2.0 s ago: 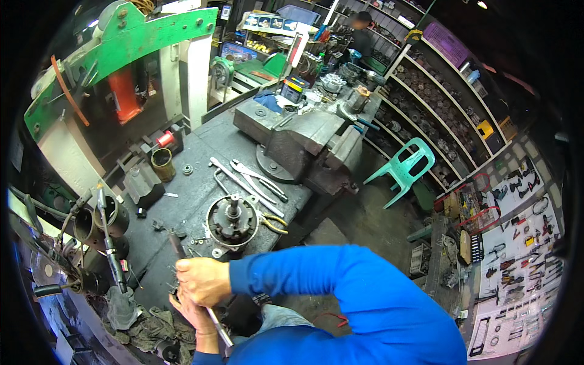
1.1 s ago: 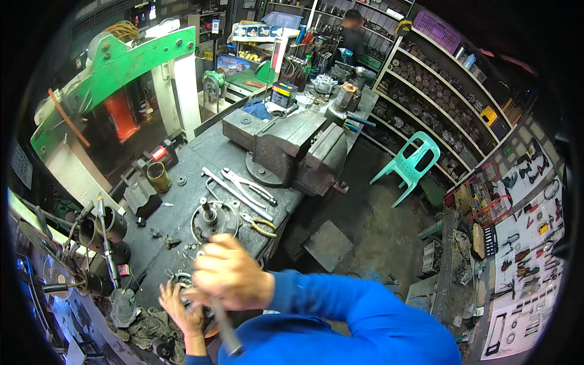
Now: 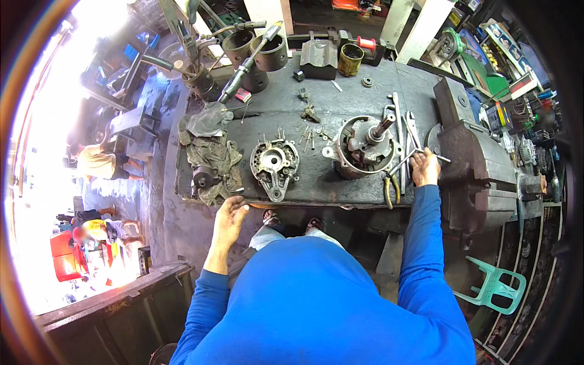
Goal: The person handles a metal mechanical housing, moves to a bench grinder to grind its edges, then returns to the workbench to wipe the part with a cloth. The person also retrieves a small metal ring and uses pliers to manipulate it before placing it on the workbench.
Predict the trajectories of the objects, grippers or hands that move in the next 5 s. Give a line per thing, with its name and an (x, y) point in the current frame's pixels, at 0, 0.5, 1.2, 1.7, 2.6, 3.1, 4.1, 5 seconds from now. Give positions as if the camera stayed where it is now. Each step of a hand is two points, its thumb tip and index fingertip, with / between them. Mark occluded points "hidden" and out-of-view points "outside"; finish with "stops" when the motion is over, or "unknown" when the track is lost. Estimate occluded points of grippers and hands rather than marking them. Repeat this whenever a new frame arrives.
silver alternator end housing: (275, 166) (275, 166) (277, 165) (254, 120) stops
alternator housing with rotor shaft and pulley: (367, 144) (367, 144) (367, 144) (367, 144) (367, 144) (372, 145) (219, 241) (132, 272)
left hand: (247, 207)/(241, 197) (246, 159)/(252, 167) (268, 161)/(272, 165) (241, 121)/(248, 125) (274, 183)/(269, 165) (376, 169)/(371, 113) (179, 246)/(195, 225) (128, 279)/(128, 261)
right hand: (426, 148)/(421, 148) (326, 198)/(324, 195) (293, 169)/(303, 167) (271, 125)/(278, 120) (371, 206)/(376, 199) (396, 148)/(387, 147) (303, 220)/(298, 222) (164, 233)/(167, 227)

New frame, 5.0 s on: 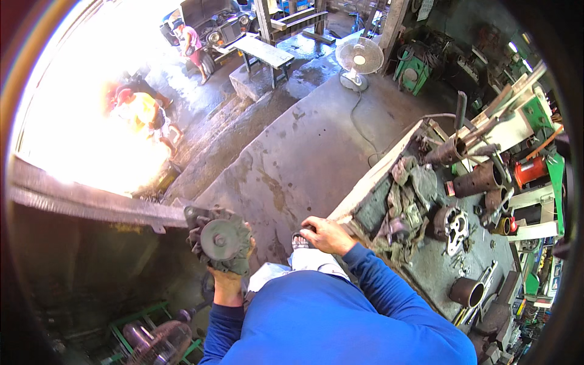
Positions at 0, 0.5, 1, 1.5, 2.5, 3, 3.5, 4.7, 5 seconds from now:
alternator housing with rotor shaft and pulley: (220, 240) (215, 132) (250, 65) (275, 32) (314, 15) (330, 10) (351, 2) outside outside
left hand: (201, 239)/(221, 219) (195, 132)/(219, 120) (233, 60)/(250, 60) (256, 28)/(269, 30) (313, 11)/(310, 14) (329, 8)/(326, 8) outside/(350, 1) outside outside
right hand: (302, 232)/(304, 225) (323, 170)/(330, 169) (344, 147)/(350, 150) (353, 74)/(358, 78) (324, 18)/(315, 18) (339, 15)/(333, 12) (359, 7)/(353, 6) (378, 11)/(381, 12) (371, 4)/(372, 7)

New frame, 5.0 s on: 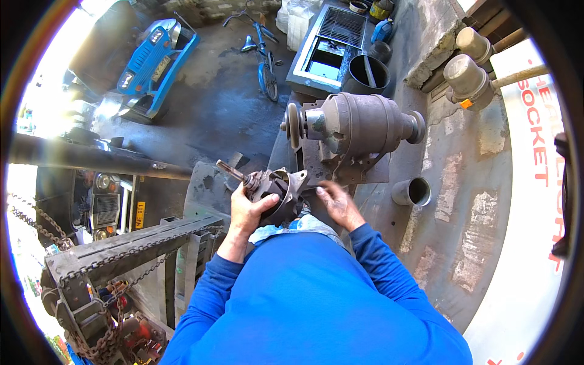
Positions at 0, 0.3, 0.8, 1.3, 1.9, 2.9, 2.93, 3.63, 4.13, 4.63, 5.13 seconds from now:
alternator housing with rotor shaft and pulley: (276, 194) (284, 178) (287, 168) (285, 166) (284, 172) (290, 171) (289, 171) (287, 176) (289, 181) (294, 181) (288, 186)
left hand: (277, 197)/(264, 176) (284, 179)/(271, 159) (284, 171)/(274, 150) (285, 168)/(274, 153) (280, 174)/(271, 159) (291, 164)/(280, 162) (291, 164)/(280, 161) (280, 177)/(280, 156) (272, 170)/(283, 169) (277, 156)/(293, 166) (270, 163)/(287, 172)
right hand: (316, 191)/(319, 181) (309, 163)/(283, 164) (309, 155)/(285, 153) (303, 151)/(282, 153) (302, 157)/(280, 158) (301, 155)/(288, 159) (302, 154)/(289, 159) (317, 156)/(298, 157) (312, 163)/(296, 170) (316, 166)/(306, 165) (309, 169)/(301, 166)

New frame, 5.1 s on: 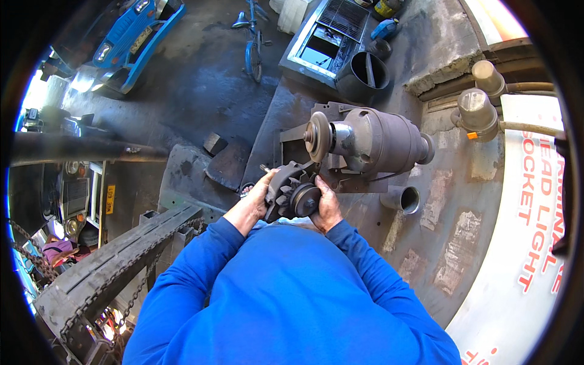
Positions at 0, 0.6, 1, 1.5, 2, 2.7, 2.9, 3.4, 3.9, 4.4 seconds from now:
alternator housing with rotor shaft and pulley: (293, 192) (290, 199) (304, 192) (304, 184) (297, 191) (283, 208) (282, 213) (291, 195) (299, 184) (303, 183)
left hand: (275, 166)/(292, 176) (277, 172)/(291, 180) (294, 163)/(307, 179) (295, 160)/(309, 173) (291, 168)/(305, 180) (275, 174)/(293, 193) (264, 186)/(286, 197) (273, 172)/(292, 176) (284, 156)/(302, 165) (286, 157)/(305, 167)
right hand: (317, 177)/(307, 171) (313, 193)/(314, 185) (315, 191)/(326, 184) (309, 175)/(328, 174) (308, 175)/(321, 180) (284, 218)/(296, 186) (286, 219)/(296, 189) (310, 183)/(307, 172) (314, 174)/(313, 164) (317, 172)/(316, 164)

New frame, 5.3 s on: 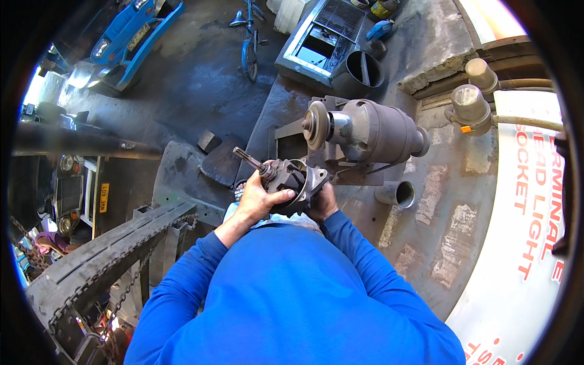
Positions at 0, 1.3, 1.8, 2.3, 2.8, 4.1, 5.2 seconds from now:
alternator housing with rotor shaft and pulley: (292, 185) (298, 168) (284, 181) (283, 181) (291, 169) (299, 176) (277, 184)
left hand: (293, 195)/(279, 163) (296, 165)/(282, 152) (285, 190)/(270, 161) (278, 180)/(266, 154) (289, 155)/(286, 152) (295, 163)/(295, 158) (259, 184)/(262, 154)
right hand: (314, 171)/(294, 167) (313, 152)/(291, 152) (305, 163)/(281, 165) (306, 167)/(292, 159) (318, 154)/(296, 150) (328, 162)/(310, 161) (300, 163)/(278, 162)

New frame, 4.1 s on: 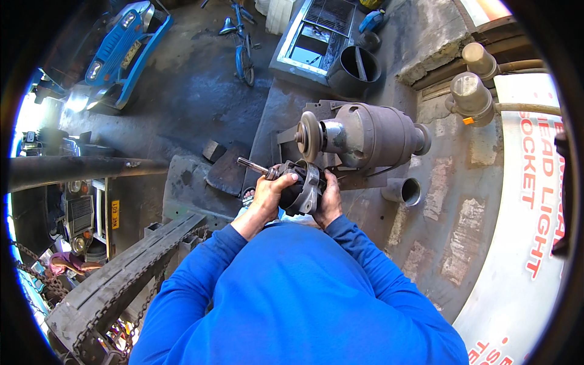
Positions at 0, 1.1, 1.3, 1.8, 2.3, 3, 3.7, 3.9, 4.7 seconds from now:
alternator housing with rotor shaft and pulley: (299, 187) (277, 198) (280, 196) (294, 190) (293, 185) (290, 192) (297, 183) (301, 183) (292, 193)
left hand: (293, 176)/(293, 169) (258, 202)/(260, 169) (265, 187)/(270, 175) (288, 168)/(288, 171) (283, 161)/(288, 164) (291, 201)/(278, 161) (296, 177)/(287, 158) (304, 175)/(292, 157) (292, 195)/(275, 165)
right hand: (327, 169)/(309, 169) (297, 176)/(277, 175) (300, 175)/(287, 171) (318, 166)/(297, 170) (318, 166)/(297, 167) (314, 167)/(289, 168) (317, 162)/(292, 167) (323, 163)/(298, 167) (318, 173)/(296, 172)

